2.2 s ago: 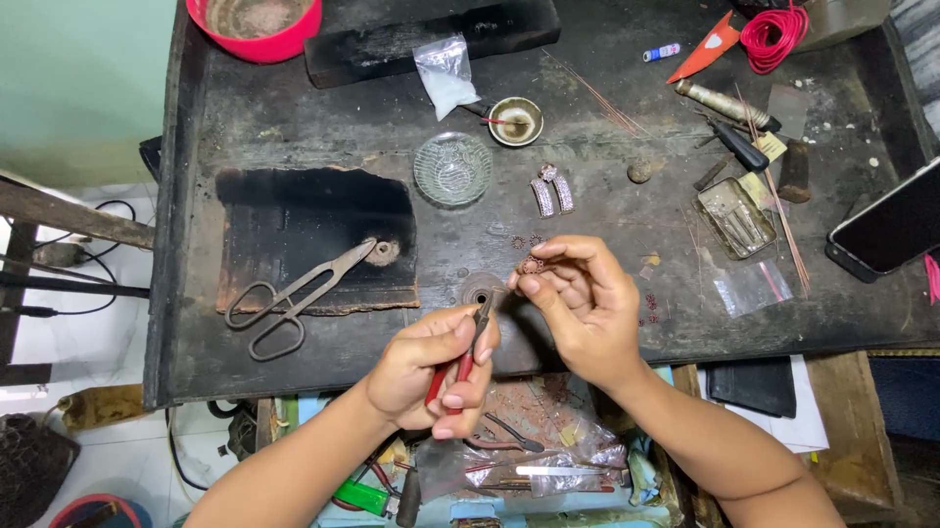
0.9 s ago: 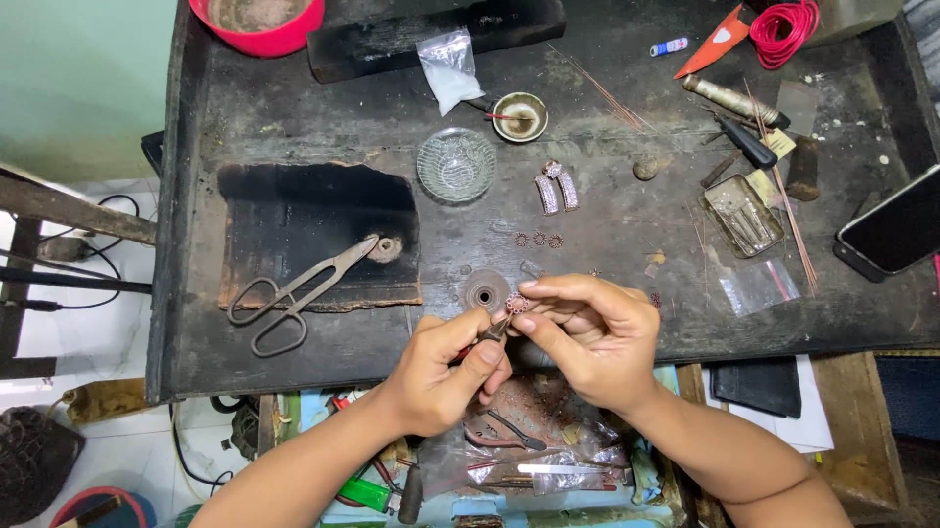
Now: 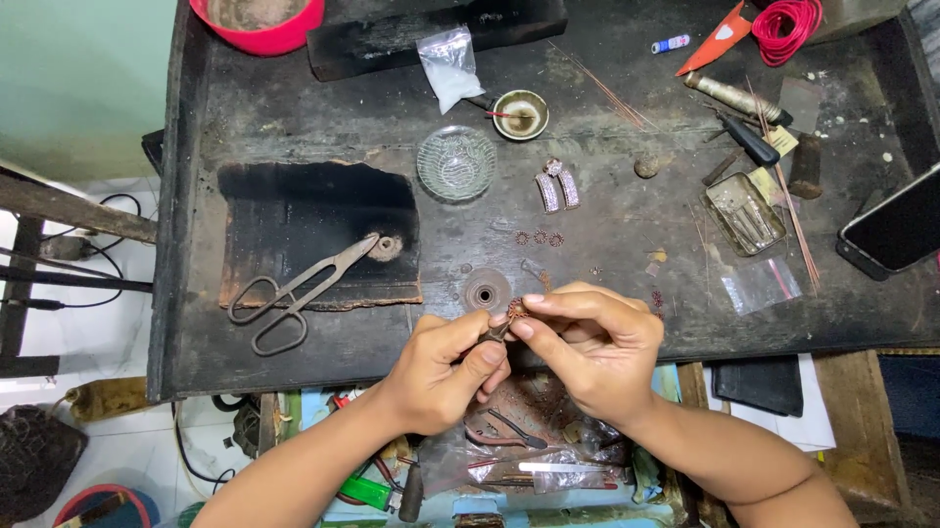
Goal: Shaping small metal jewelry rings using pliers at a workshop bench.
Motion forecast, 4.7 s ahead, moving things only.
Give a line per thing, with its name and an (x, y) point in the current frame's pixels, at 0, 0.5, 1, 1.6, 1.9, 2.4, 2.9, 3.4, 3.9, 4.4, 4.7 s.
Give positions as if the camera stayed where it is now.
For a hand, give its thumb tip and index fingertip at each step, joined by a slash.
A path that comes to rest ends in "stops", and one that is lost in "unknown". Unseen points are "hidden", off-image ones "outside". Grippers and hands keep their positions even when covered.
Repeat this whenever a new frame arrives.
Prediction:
red-handled pliers: (482, 346) (483, 348) (482, 344) (483, 345) (490, 343) (445, 335) (443, 330) (447, 333) (449, 334) (490, 319) (503, 314)
small ornate copper ring: (517, 309) (516, 314) (518, 310) (516, 310) (516, 308) (511, 313) (498, 312) (498, 317) (499, 315) (582, 225) (583, 216)
left hand: (500, 348)/(490, 365) (498, 342)/(501, 366) (501, 338)/(500, 372) (502, 336)/(495, 380) (503, 343)/(497, 391) (495, 323)/(484, 325) (484, 318)/(483, 322) (486, 319)/(485, 323) (486, 319)/(486, 325) (501, 315)/(512, 306) (510, 322)/(526, 288)
right hand: (519, 323)/(531, 306) (516, 327)/(526, 310) (520, 322)/(530, 305) (519, 318)/(527, 305) (516, 319)/(527, 305) (509, 328)/(523, 316) (511, 318)/(514, 305) (509, 316)/(512, 314) (509, 317)/(515, 317) (588, 232)/(602, 229) (584, 227)/(610, 220)

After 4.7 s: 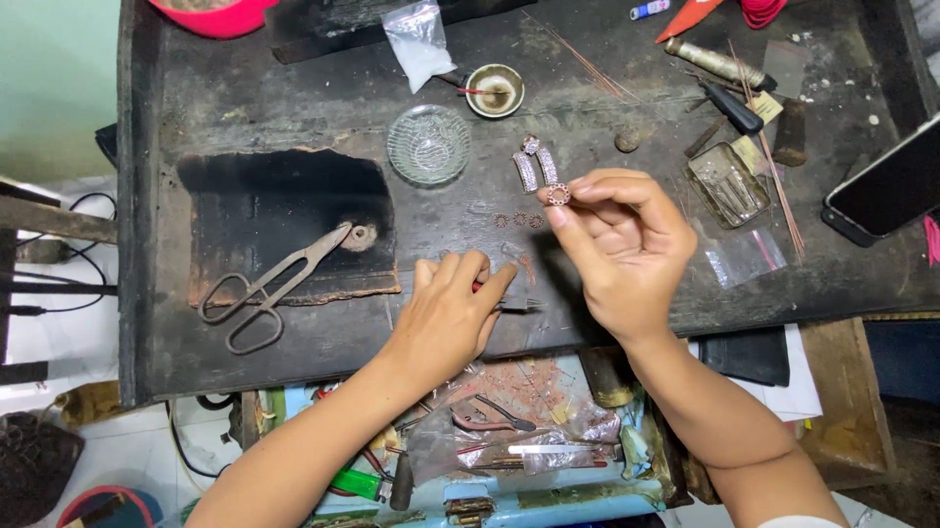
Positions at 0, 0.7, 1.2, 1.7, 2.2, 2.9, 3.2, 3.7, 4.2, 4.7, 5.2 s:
red-handled pliers: (485, 299) (484, 294) (480, 302) (490, 324) (517, 383) (434, 312) (415, 297) (465, 326) (487, 332) (464, 331) (460, 324)
small ornate copper ring: (558, 195) (540, 196) (539, 198) (536, 201) (530, 219) (502, 245) (481, 267) (504, 250) (511, 252) (503, 256) (495, 275)
left hand: (492, 308)/(507, 272) (495, 301)/(504, 273) (492, 308)/(500, 282) (490, 335)/(503, 290) (498, 360)/(495, 377) (481, 311)/(478, 312) (470, 294)/(468, 295) (459, 294)/(479, 293) (487, 312)/(520, 314) (458, 303)/(491, 326) (474, 320)/(484, 354)
right hand: (560, 206)/(586, 198) (542, 209)/(555, 195) (545, 204)/(556, 181) (541, 209)/(546, 183) (536, 230)/(538, 208) (506, 257)/(509, 227) (483, 279)/(485, 252) (511, 255)/(512, 230) (518, 262)/(521, 237) (510, 265)/(518, 240) (501, 284)/(502, 260)

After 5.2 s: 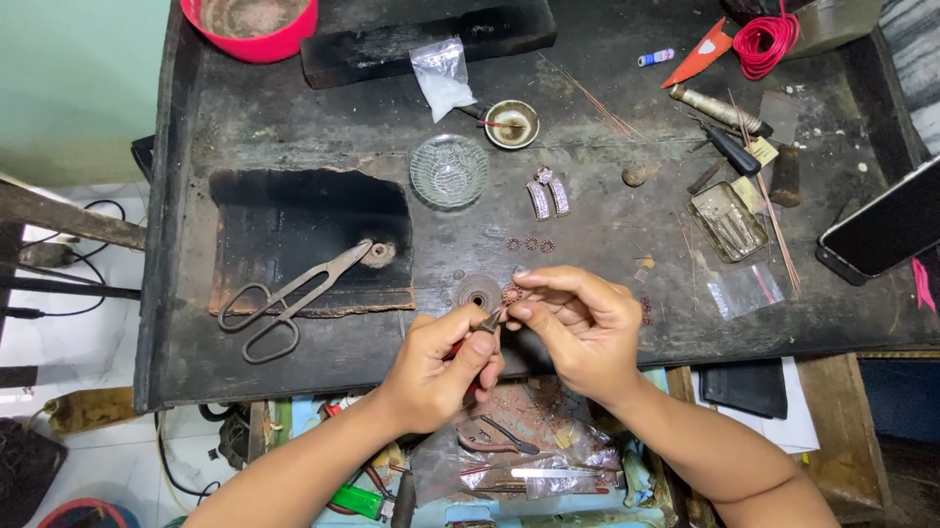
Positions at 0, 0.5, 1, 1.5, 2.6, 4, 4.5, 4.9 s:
red-handled pliers: (479, 340) (479, 339) (481, 341) (481, 341) (483, 341) (505, 317) (501, 371) (516, 402)
small ornate copper ring: (513, 295) (512, 296) (512, 302) (512, 308) (513, 311) (563, 229) (556, 240) (551, 255)
left hand: (493, 336)/(499, 370) (493, 333)/(495, 369) (493, 333)/(490, 380) (495, 335)/(485, 385) (495, 334)/(488, 379) (504, 314)/(520, 288) (502, 382)/(514, 323) (499, 378)/(497, 398)
right hand: (518, 303)/(520, 280) (516, 306)/(518, 282) (505, 313)/(518, 292) (507, 317)/(519, 301) (509, 319)/(522, 304) (556, 242)/(575, 214) (550, 256)/(565, 231) (544, 270)/(560, 249)

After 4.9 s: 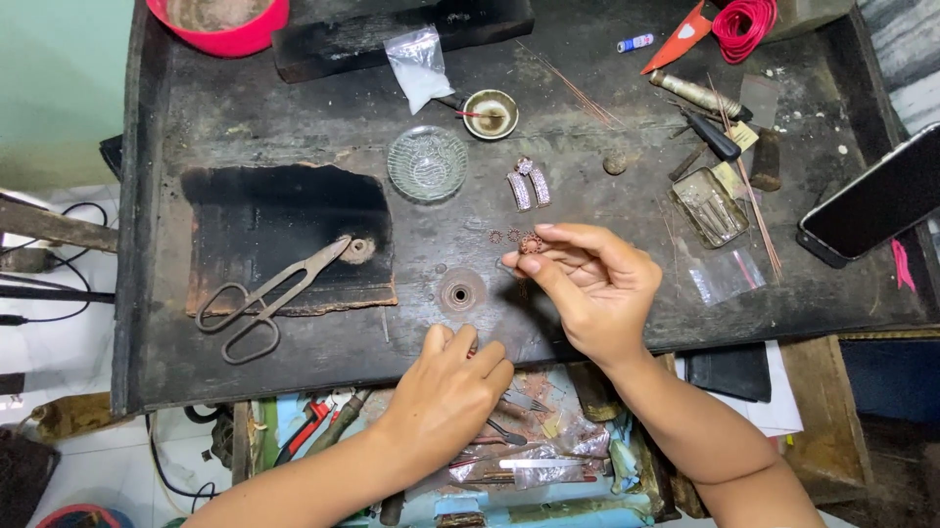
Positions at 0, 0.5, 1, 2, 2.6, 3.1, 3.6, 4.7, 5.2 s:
red-handled pliers: (502, 393) (418, 350) (450, 346) (481, 347) (462, 341) (458, 330) stops
small ornate copper ring: (530, 245) (481, 300) (513, 265) (509, 276) (497, 271) (490, 289) (490, 291) (486, 297) (486, 298)
left hand: (486, 370)/(484, 390) (451, 336)/(467, 326) (464, 321)/(456, 307) (478, 323)/(510, 335) (465, 325)/(482, 360) (471, 331)/(456, 358) (466, 321)/(466, 368) (468, 323)/(457, 375) (469, 321)/(458, 373)
right hand: (524, 260)/(539, 238) (477, 311)/(484, 283) (509, 280)/(527, 259) (505, 286)/(521, 261) (501, 286)/(506, 259) (495, 303)/(500, 281) (492, 301)/(497, 279) (487, 312)/(498, 289) (486, 310)/(496, 290)

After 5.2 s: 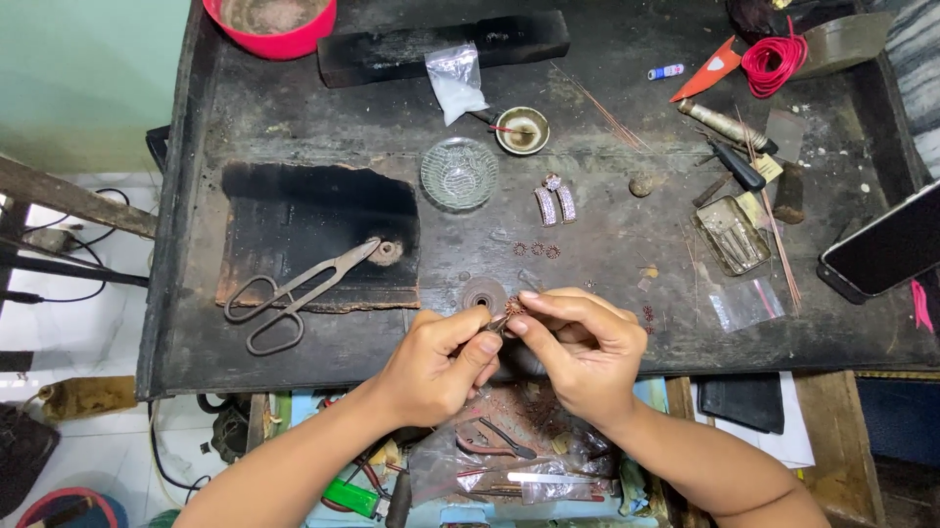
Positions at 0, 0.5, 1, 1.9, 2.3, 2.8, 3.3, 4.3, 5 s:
red-handled pliers: (485, 336) (487, 337) (486, 338) (485, 337) (486, 336) (488, 338) (493, 328) (497, 326) (499, 360)
small ornate copper ring: (515, 307) (515, 308) (518, 311) (517, 310) (518, 312) (518, 318) (584, 246) (573, 229) (562, 237)
left hand: (498, 327)/(482, 378) (498, 329)/(483, 379) (498, 332)/(482, 382) (500, 335)/(483, 386) (500, 332)/(483, 383) (503, 334)/(485, 379) (505, 326)/(517, 319) (496, 329)/(519, 308) (492, 362)/(505, 343)
right hand: (514, 318)/(526, 299) (517, 318)/(526, 300) (517, 321)/(528, 302) (516, 318)/(527, 305) (516, 319)/(527, 305) (517, 323)/(529, 313) (576, 255)/(596, 233) (569, 240)/(586, 216) (558, 250)/(574, 224)

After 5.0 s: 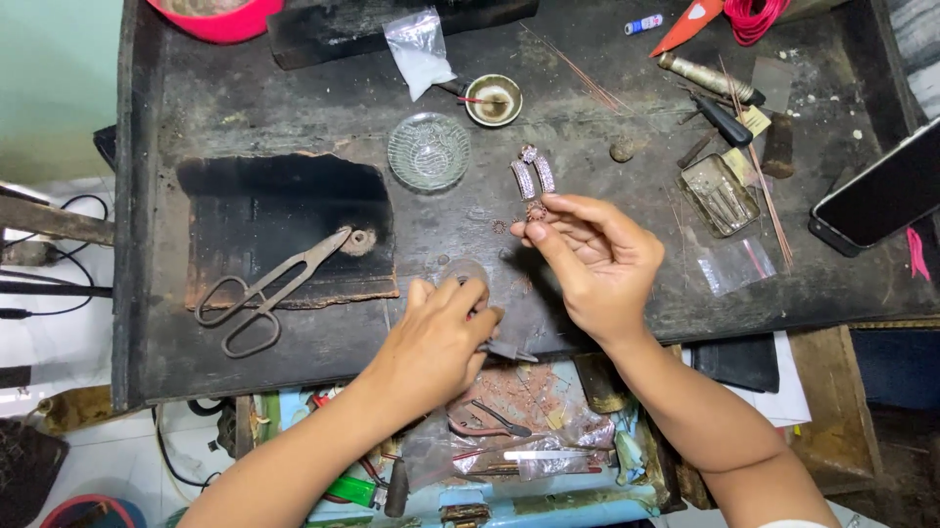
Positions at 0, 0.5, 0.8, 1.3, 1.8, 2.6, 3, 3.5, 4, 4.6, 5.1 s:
red-handled pliers: (485, 343) (501, 380) (495, 376) (484, 368) (471, 358) (450, 323) (483, 340) (479, 337) (442, 339) (448, 321) (453, 323)
small ornate copper ring: (536, 213) (528, 222) (528, 228) (524, 232) (513, 252) (517, 257) (512, 266) (510, 268) (511, 260) (500, 282) (498, 286)
left hand: (478, 346)/(490, 326) (482, 360)/(485, 375) (481, 363)/(489, 375) (473, 365)/(488, 374) (473, 326)/(497, 326) (452, 285)/(469, 295) (490, 320)/(526, 322) (484, 320)/(519, 325) (446, 299)/(460, 337) (473, 319)/(457, 351) (475, 322)/(464, 351)
right hand: (533, 226)/(547, 198) (526, 241)/(537, 217) (524, 244)/(535, 223) (522, 248)/(532, 228) (512, 265)/(520, 238) (526, 265)/(533, 242) (514, 277)/(524, 252) (513, 278)/(523, 253) (511, 275)/(519, 243) (499, 300)/(512, 275) (497, 303)/(513, 282)

